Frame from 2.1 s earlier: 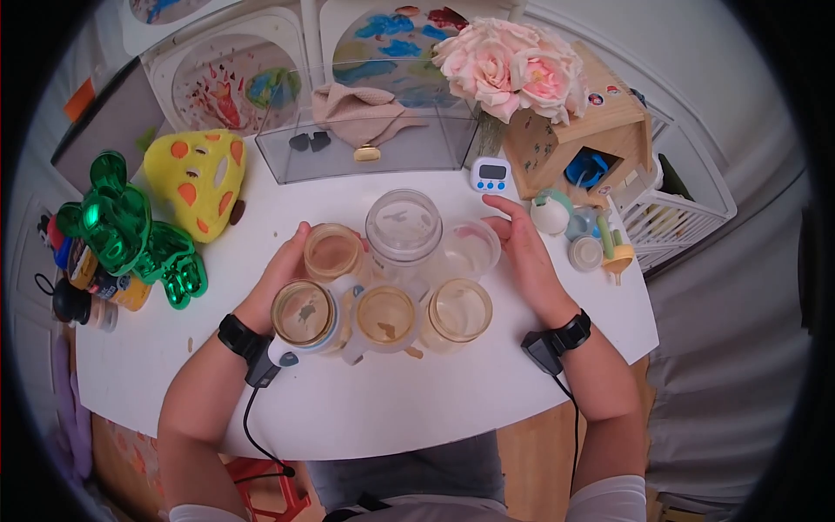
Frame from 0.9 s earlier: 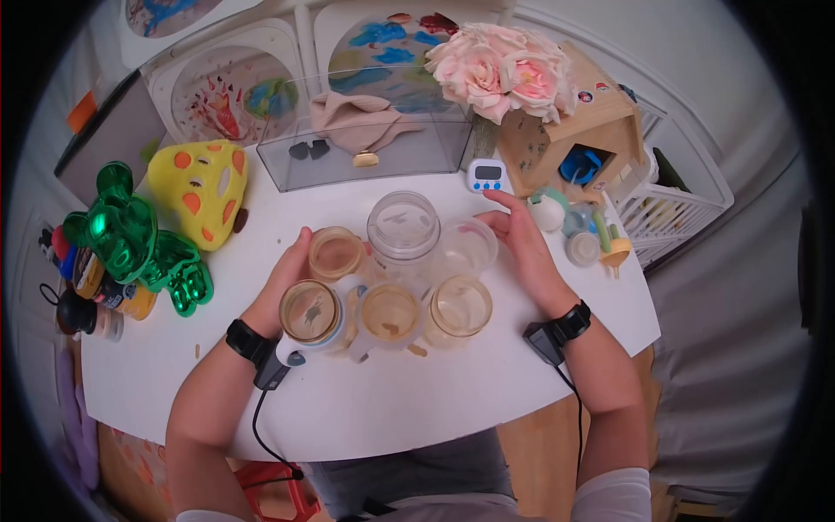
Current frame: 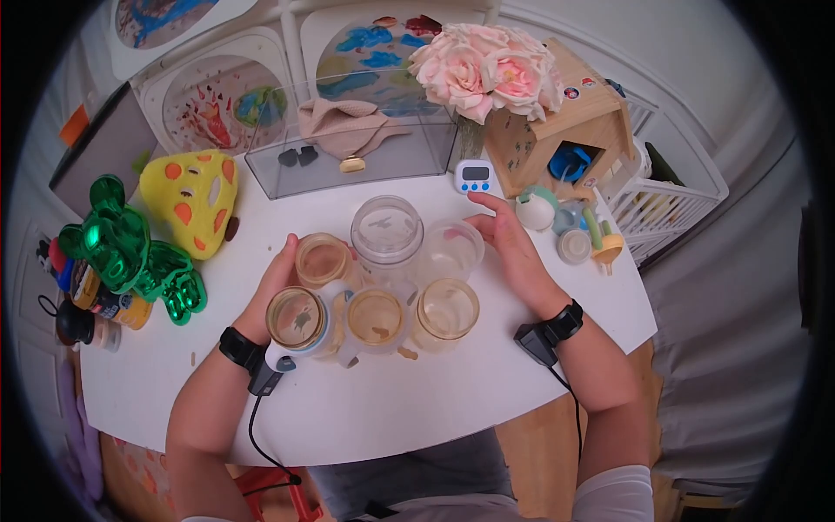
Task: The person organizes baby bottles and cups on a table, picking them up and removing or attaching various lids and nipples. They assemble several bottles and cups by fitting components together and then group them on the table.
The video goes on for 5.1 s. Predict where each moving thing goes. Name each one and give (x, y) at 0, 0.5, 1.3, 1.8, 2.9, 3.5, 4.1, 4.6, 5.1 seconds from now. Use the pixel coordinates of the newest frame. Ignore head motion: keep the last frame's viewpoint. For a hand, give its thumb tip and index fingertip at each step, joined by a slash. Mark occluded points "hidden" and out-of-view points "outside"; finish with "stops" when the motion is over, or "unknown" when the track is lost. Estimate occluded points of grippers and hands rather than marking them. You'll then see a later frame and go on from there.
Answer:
right hand: (501, 213)/(467, 199) (501, 211)/(468, 196) (503, 213)/(473, 194) (501, 215)/(473, 194) (498, 215)/(477, 192) (502, 214)/(481, 189) (507, 209)/(503, 177) (487, 226)/(488, 187) (484, 228)/(487, 187)

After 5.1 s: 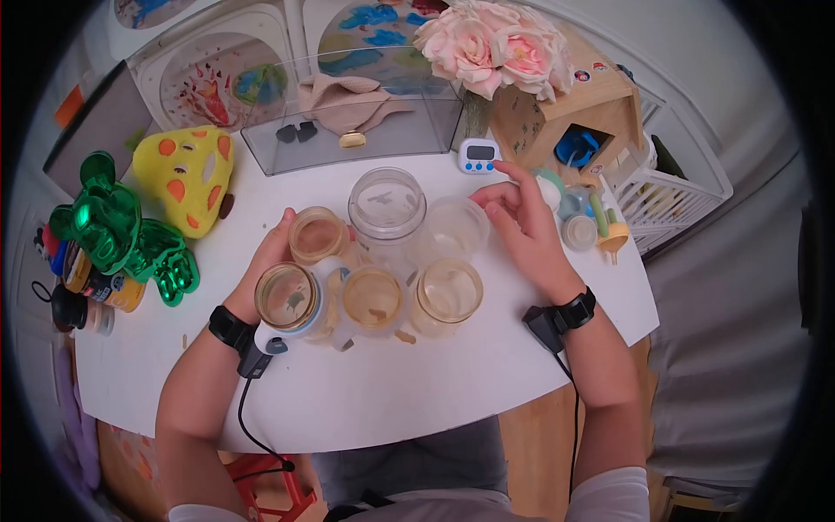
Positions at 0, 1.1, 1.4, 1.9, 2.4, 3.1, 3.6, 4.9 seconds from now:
small amber baby bottle: (321, 240) (321, 240) (319, 242) (322, 239) (313, 220) (306, 218) (310, 212) (300, 201)
teal bottle collar with clear cap: (574, 204) (574, 204) (574, 204) (574, 204) (574, 204) (578, 198) (580, 195) (576, 136)
left hand: (289, 204)/(341, 224) (289, 216)/(330, 220) (289, 249)/(327, 222) (317, 270)/(329, 219) (307, 256)/(326, 204) (312, 254)/(309, 197) (310, 245)/(314, 200) (303, 221)/(312, 180)
right hand: (489, 208)/(493, 165) (484, 218)/(486, 172) (485, 218)/(486, 173) (484, 219)/(485, 172) (484, 217)/(486, 170) (520, 197)/(521, 159) (580, 203)/(580, 178) (607, 137)/(618, 115)

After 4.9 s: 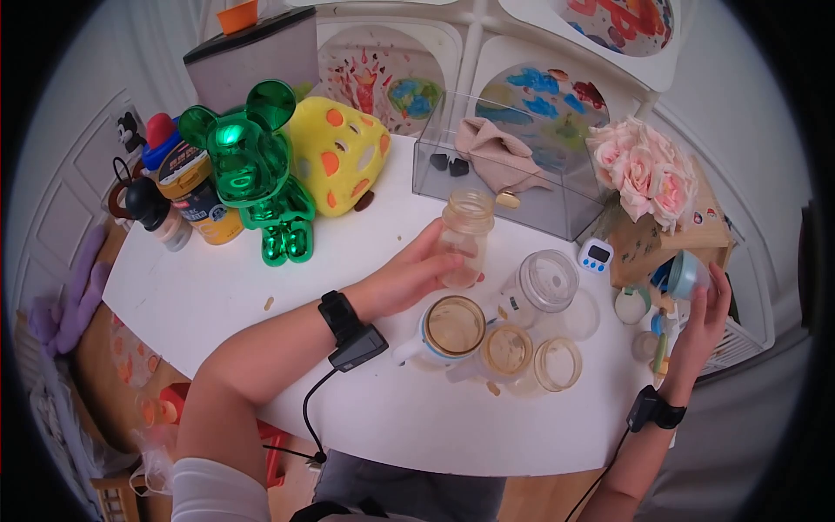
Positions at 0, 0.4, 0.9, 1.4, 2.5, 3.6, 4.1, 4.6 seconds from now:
small amber baby bottle: (463, 239) (468, 242) (471, 246) (469, 253) (468, 261) (470, 259) (468, 261) (461, 262)
teal bottle collar with clear cap: (682, 275) (553, 175) (466, 201) (477, 209) (476, 225) (487, 219) (478, 233) (473, 225)
left hand: (461, 258)/(470, 222) (463, 262)/(470, 224) (462, 263)/(472, 226) (462, 270)/(476, 227) (455, 278)/(479, 233) (459, 274)/(479, 235) (464, 278)/(481, 237) (468, 280)/(480, 236)
right hand: (701, 282)/(714, 265) (586, 181)/(586, 118) (513, 204)/(467, 143) (520, 215)/(461, 152) (528, 227)/(459, 173) (519, 175)/(498, 123) (513, 221)/(481, 192) (497, 218)/(484, 189)

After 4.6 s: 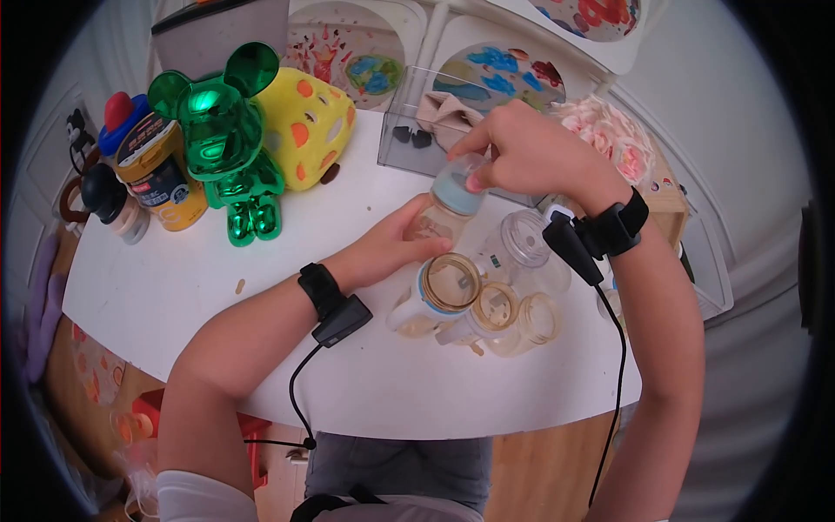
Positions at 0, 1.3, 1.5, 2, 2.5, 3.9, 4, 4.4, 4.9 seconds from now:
small amber baby bottle: (437, 227) (439, 229) (441, 235) (439, 226) (440, 229) (536, 218) (535, 215) (536, 210) (525, 206)
teal bottle collar with clear cap: (459, 187) (465, 194) (465, 208) (461, 192) (458, 196) (549, 194) (547, 190) (546, 187) (533, 184)
left hand: (448, 243)/(454, 201) (449, 265)/(456, 206) (449, 267)/(458, 204) (451, 261)/(457, 201) (451, 261)/(456, 202) (440, 234)/(448, 233) (440, 233)/(447, 234) (439, 232)/(448, 235) (438, 226)/(449, 230)
right hand: (478, 182)/(462, 156) (478, 190)/(450, 168) (483, 189)/(454, 172) (476, 195)/(454, 166) (473, 195)/(450, 165) (569, 192)/(554, 175) (568, 192)/(553, 173) (567, 200)/(555, 174) (553, 189)/(539, 166)

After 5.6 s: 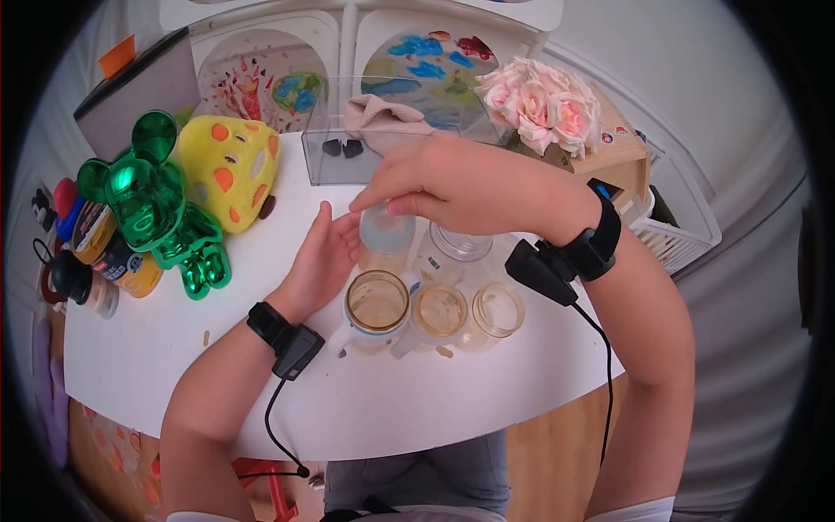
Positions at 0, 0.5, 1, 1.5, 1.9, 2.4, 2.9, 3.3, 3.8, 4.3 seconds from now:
amber bottle with white and blue handles: (374, 311) (374, 311) (374, 311) (369, 316) (322, 281) (379, 143) (345, 178) (316, 183) (303, 181) (305, 181)
left hand: (326, 199)/(381, 212) (349, 213)/(390, 227) (351, 216)/(392, 223) (357, 220)/(391, 239) (331, 201)/(383, 202) (349, 216)/(357, 185) (360, 224)/(335, 180) (348, 213)/(320, 184) (337, 208)/(316, 181) (338, 209)/(314, 185)
right hand: (403, 203)/(372, 206) (404, 220)/(373, 199) (399, 287)/(342, 201) (396, 345)/(299, 254) (358, 291)/(268, 143) (407, 137)/(387, 57) (381, 162)/(364, 104) (595, 194)/(582, 168) (620, 242)/(616, 229) (619, 235)/(616, 216)

